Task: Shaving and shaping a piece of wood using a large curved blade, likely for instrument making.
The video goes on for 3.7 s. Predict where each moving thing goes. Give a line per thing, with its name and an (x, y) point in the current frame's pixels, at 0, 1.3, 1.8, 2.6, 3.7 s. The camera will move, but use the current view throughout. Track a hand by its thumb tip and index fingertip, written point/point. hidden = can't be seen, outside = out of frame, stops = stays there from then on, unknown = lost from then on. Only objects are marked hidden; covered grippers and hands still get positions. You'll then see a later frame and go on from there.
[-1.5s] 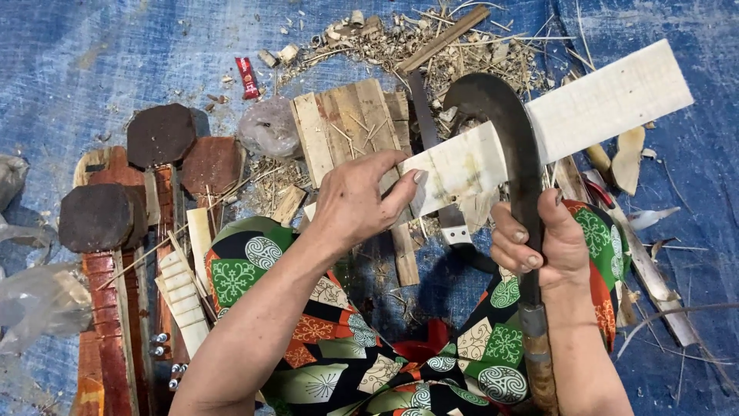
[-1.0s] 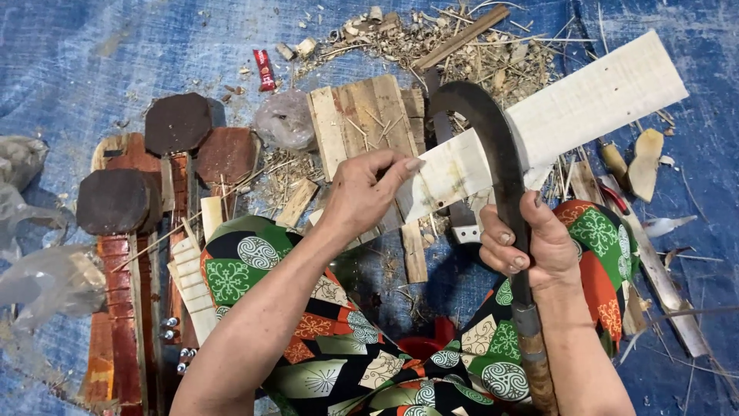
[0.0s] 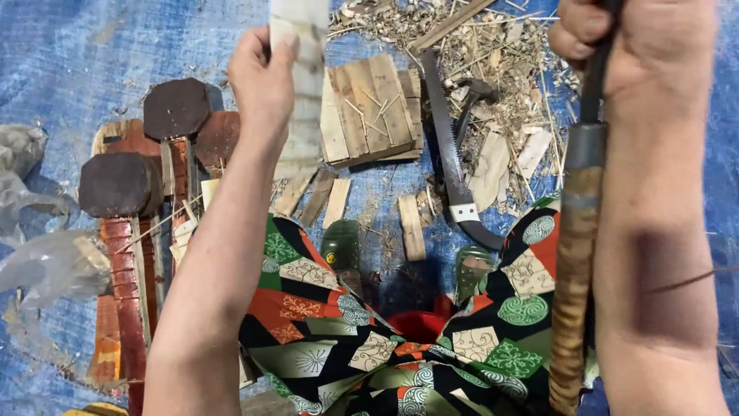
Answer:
long pale wooden board: (298, 46) (288, 45) (264, 39) (234, 58) (297, 53)
large curved blade with wooden handle: hidden (454, 179) (437, 194) (562, 146) (492, 197)
left hand: (286, 44)/(288, 37) (293, 67)/(278, 55) (287, 67)/(278, 62) (206, 37)/(206, 31) (313, 44)/(323, 47)

